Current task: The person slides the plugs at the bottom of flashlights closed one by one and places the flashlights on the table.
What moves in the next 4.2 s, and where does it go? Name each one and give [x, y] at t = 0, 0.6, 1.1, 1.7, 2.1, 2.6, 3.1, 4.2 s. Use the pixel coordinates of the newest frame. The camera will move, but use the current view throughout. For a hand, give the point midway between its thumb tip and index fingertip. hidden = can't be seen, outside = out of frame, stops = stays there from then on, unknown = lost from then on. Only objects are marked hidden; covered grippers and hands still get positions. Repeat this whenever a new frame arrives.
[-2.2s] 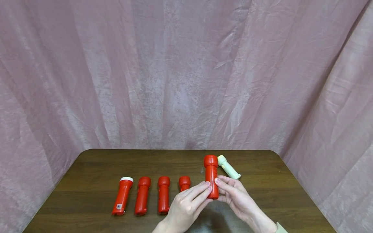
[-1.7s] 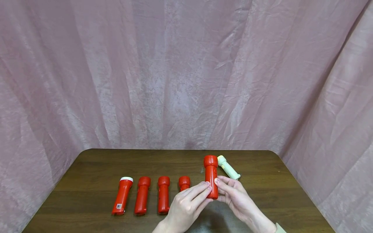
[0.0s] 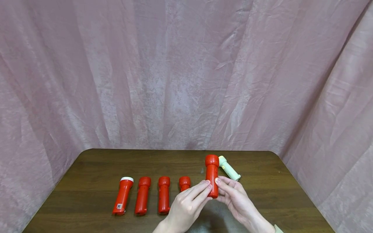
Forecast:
red flashlight: [212, 176] [211, 176] [212, 176] [213, 178] [213, 180] [211, 185] stops
left hand: [210, 191] [210, 191] [211, 192] [213, 193] [209, 187] [207, 170] [208, 167] [207, 172]
right hand: [211, 178] [211, 179] [211, 179] [212, 180] [212, 181] [210, 185] [209, 187] [208, 188]

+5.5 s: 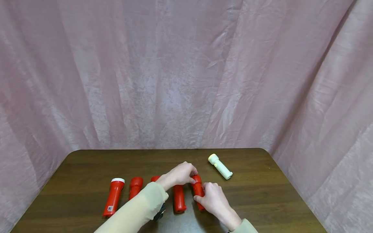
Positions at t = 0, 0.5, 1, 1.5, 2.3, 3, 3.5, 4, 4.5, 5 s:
left hand: [194, 179] [193, 179] [194, 179] [194, 179] [196, 172] [203, 165] [204, 168] [208, 169] [212, 172] [213, 175]
right hand: [196, 195] [195, 194] [194, 195] [194, 194] [212, 176] [222, 169] [217, 167] [219, 169] [216, 165] [215, 161]

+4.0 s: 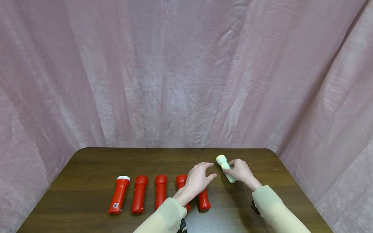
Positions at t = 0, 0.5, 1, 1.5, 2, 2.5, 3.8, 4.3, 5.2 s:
pale green and yellow flashlight: [226, 169] [223, 166] [223, 163] [220, 165] [218, 171] [216, 177] [215, 179] [214, 178] [216, 176]
left hand: [213, 169] [217, 173] [218, 175] [218, 181] [216, 187] [213, 195] [212, 196] [212, 194] [212, 191]
right hand: [224, 169] [221, 165] [220, 161] [219, 163] [217, 170] [214, 179] stops

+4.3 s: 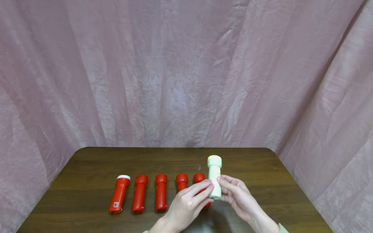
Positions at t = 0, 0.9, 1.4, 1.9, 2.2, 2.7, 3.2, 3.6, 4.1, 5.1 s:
pale green and yellow flashlight: [214, 177] [216, 175] [215, 176] [215, 176] [215, 176] [215, 177] [214, 178] [214, 179] [213, 183] [217, 186]

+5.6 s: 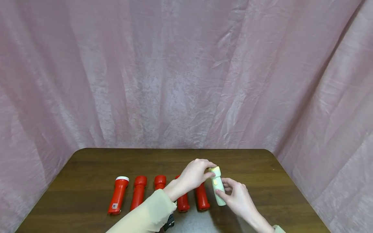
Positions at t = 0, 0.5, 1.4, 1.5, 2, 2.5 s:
left hand: [214, 170] [214, 172] [212, 176] [212, 177] [211, 177] [209, 178]

